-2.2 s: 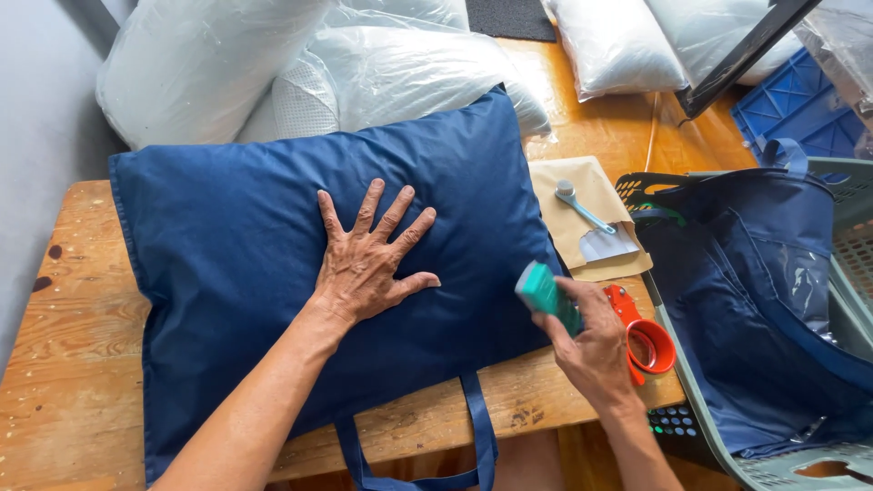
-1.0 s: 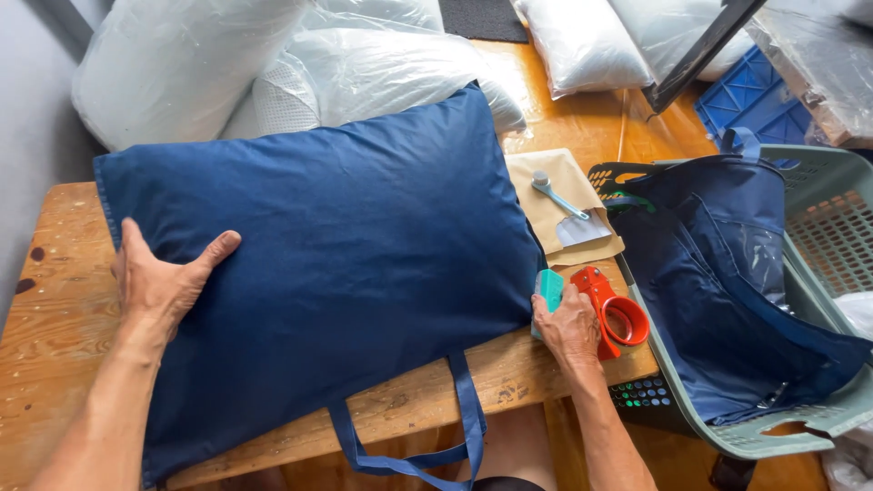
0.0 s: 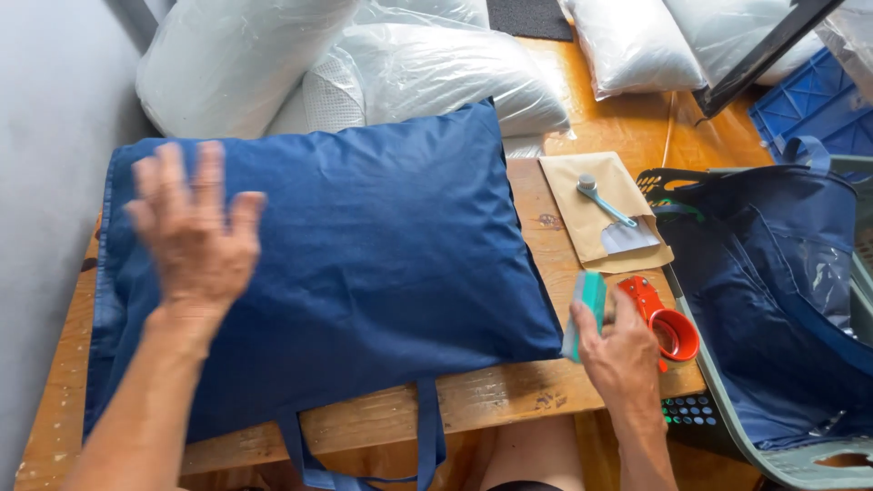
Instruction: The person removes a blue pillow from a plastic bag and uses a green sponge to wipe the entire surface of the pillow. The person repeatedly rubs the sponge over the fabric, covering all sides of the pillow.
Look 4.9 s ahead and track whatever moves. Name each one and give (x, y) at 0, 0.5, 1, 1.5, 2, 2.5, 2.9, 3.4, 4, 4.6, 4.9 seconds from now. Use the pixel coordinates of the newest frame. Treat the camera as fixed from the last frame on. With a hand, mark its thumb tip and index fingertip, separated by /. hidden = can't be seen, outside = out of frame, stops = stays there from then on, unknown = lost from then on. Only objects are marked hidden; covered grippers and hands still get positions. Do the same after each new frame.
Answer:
navy blue pillow with handles: (321, 266) (316, 265) (312, 265) (322, 259) (335, 259) (320, 250) (319, 241) (323, 230) (325, 236) (328, 236) (333, 240)
green sponge brush: (587, 307) (508, 266) (526, 252) (505, 213) (535, 203) (476, 182) (494, 185) (488, 161) (466, 148) (487, 141) (486, 131)
left hand: (257, 207)/(212, 153) (457, 280)/(450, 203) (454, 279)/(445, 203) (457, 280)/(447, 203) (457, 275)/(445, 200) (464, 262)/(444, 192) (481, 211)/(462, 159) (476, 210)/(457, 164) stops
right hand: (572, 303)/(607, 292) (504, 275)/(517, 247) (521, 263)/(537, 230) (506, 228)/(517, 195) (531, 211)/(543, 188) (475, 189)/(482, 168) (494, 193)/(503, 171) (486, 170)/(491, 149) (466, 157)/(470, 140) (479, 147)/(485, 132) (489, 143)/(499, 117)

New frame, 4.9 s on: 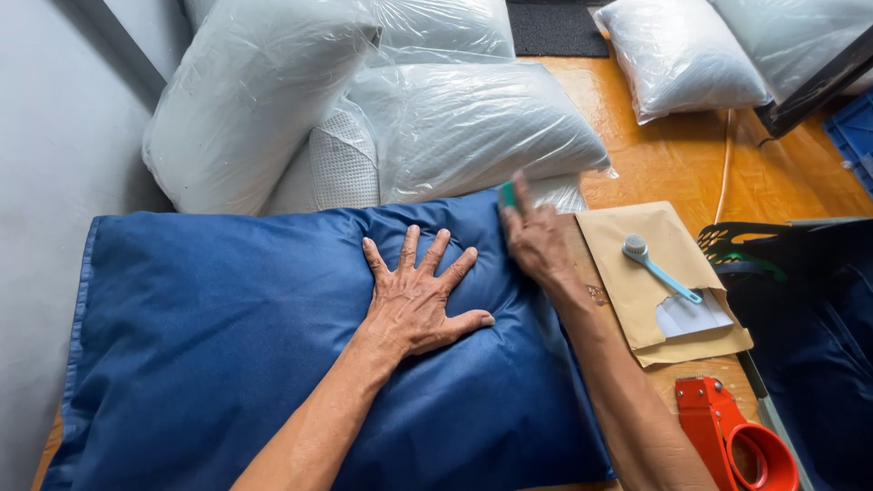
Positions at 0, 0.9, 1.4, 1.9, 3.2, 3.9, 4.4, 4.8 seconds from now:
navy blue pillow with handles: (325, 352) (302, 361) (307, 390) (303, 392) (316, 389) (321, 385) (327, 383) (319, 394)
green sponge brush: (507, 198) (555, 349) (481, 358) outside (332, 402) (559, 363) (541, 358) (261, 445)
left hand: (491, 320)/(472, 255) (488, 319)/(469, 255) (457, 339)/(448, 276) (458, 355)/(448, 290) (312, 358)/(267, 279) (115, 384)/(65, 362) (155, 382)/(141, 361) (235, 364)/(233, 313)
right hand: (511, 213)/(522, 180) (546, 368)/(554, 332) (503, 375)/(500, 333) outside (356, 417)/(344, 382) (552, 368)/(565, 348) (533, 374)/(556, 342) (272, 468)/(271, 425)

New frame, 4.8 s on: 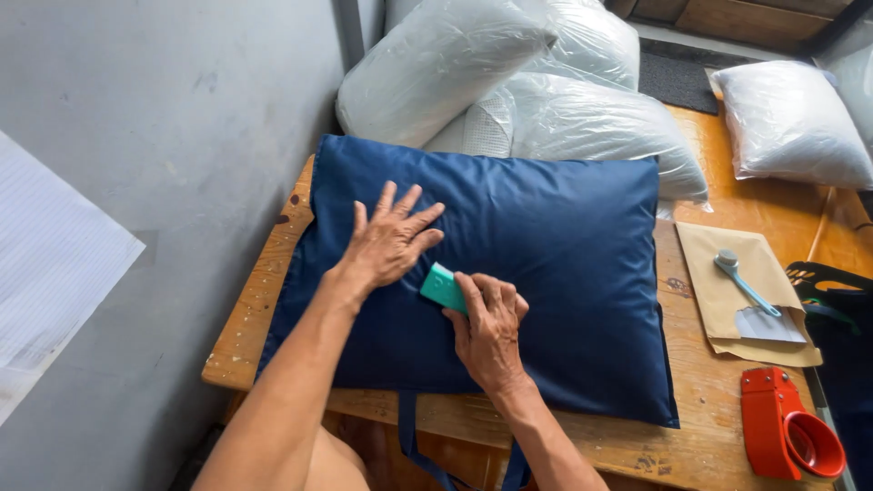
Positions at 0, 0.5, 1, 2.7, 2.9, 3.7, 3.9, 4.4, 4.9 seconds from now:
navy blue pillow with handles: (480, 273) (464, 282) (463, 277) (483, 273) (480, 274) (481, 271) (477, 269) (469, 270) (468, 265)
green sponge brush: (443, 288) (404, 341) (352, 376) hidden (377, 301) (436, 295) (422, 352) (504, 308) (504, 405)
left hand: (433, 232)/(437, 199) (399, 177)/(435, 194) (375, 167)/(425, 206) (452, 232)/(436, 198) (388, 237)/(416, 200) (458, 222)/(437, 191) (468, 238)/(435, 188) (490, 254)/(502, 211) (543, 271)/(533, 200)
right hand: (444, 308)/(456, 274) (415, 356)/(414, 320) (368, 385)/(362, 348) (332, 379)/(345, 371) (388, 325)/(377, 291) (447, 313)/(442, 287) (438, 360)/(425, 331) (509, 336)/(506, 299) (514, 414)/(498, 381)

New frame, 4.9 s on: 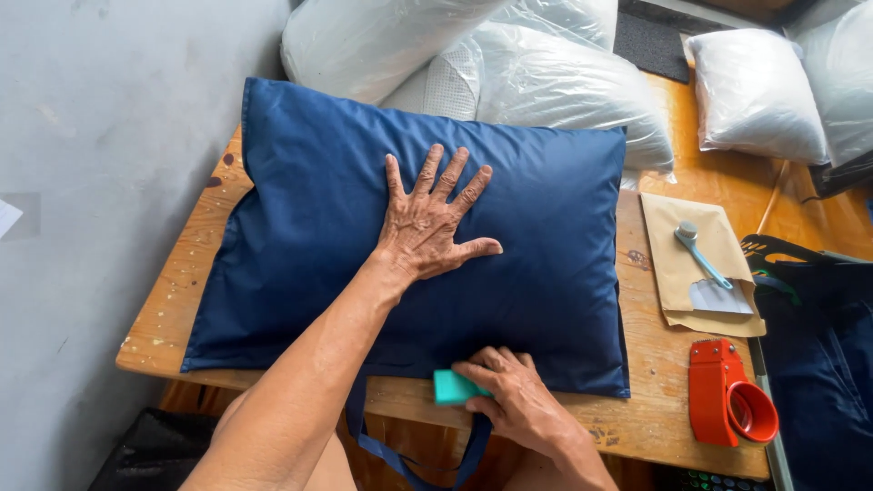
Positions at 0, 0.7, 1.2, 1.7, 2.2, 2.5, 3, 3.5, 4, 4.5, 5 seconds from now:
green sponge brush: (457, 386) (529, 393) (565, 305) (643, 357) (568, 227) (600, 254) (553, 193) (518, 165) (581, 118) (551, 137) (628, 113)
left hand: (501, 246)/(493, 167) (505, 243)/(492, 169) (529, 269)/(524, 171) (525, 274)/(514, 168) (520, 279)/(510, 170) (525, 285)/(515, 170) (521, 284)/(500, 173) (523, 291)/(503, 175) stops
right hand: (467, 394)/(452, 361) (539, 403)/(526, 370) (547, 313)/(580, 310) (627, 355)/(656, 365) (550, 243)/(573, 205) (591, 260)/(617, 241) (533, 214)/(550, 173) (515, 184)/(530, 144) (557, 135)/(576, 109) (550, 140)/(549, 132) (616, 122)/(640, 99)

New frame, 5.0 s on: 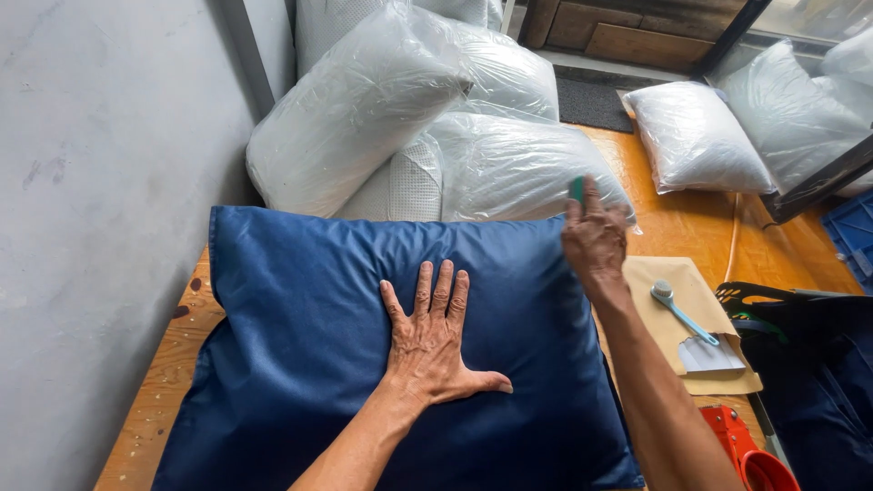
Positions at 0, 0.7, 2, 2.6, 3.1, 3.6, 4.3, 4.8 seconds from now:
navy blue pillow with handles: (398, 355) (391, 351) (402, 354) (408, 354) (409, 357) (429, 361) (431, 363) (416, 376)
green sponge brush: (580, 192) (574, 267) (540, 328) (490, 376) (610, 392) (630, 369) (458, 365) (590, 330)
left hand: (513, 385)/(464, 271) (515, 383)/(469, 273) (485, 334)/(462, 265) (486, 334)/(461, 264) (456, 320)/(427, 253) (297, 334)/(262, 351) (391, 434)/(337, 318) (405, 442)/(335, 323)
right hand: (570, 203)/(588, 178) (569, 270)/(585, 255) (523, 348)/(535, 309) (480, 394)/(494, 356) (600, 400)/(637, 374) (622, 372)/(640, 371) (454, 387)/(440, 359) (569, 335)/(602, 308)

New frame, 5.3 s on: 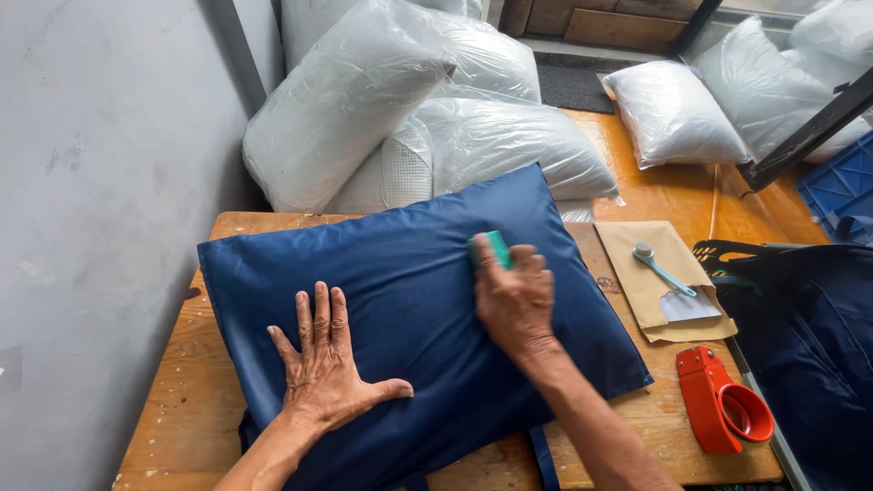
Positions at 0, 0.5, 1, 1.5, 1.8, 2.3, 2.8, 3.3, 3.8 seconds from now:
green sponge brush: (491, 251) (370, 269) (523, 195) (470, 205) (414, 178) (508, 174) (331, 222) (513, 180) (448, 363)
left hand: (413, 388)/(334, 288) (403, 349)/(321, 278) (416, 356)/(330, 280) (415, 356)/(338, 286) (419, 359)/(335, 287) (417, 356)/(334, 288) (412, 360)/(330, 292) (407, 350)/(330, 284) (380, 328)/(327, 283)
right hand: (480, 269)/(478, 237) (372, 291)/(358, 255) (506, 214)/(514, 186) (459, 216)/(457, 192) (412, 196)/(407, 177) (504, 187)/(501, 179) (333, 227)/(338, 230) (502, 202)/(504, 178) (464, 388)/(462, 352)

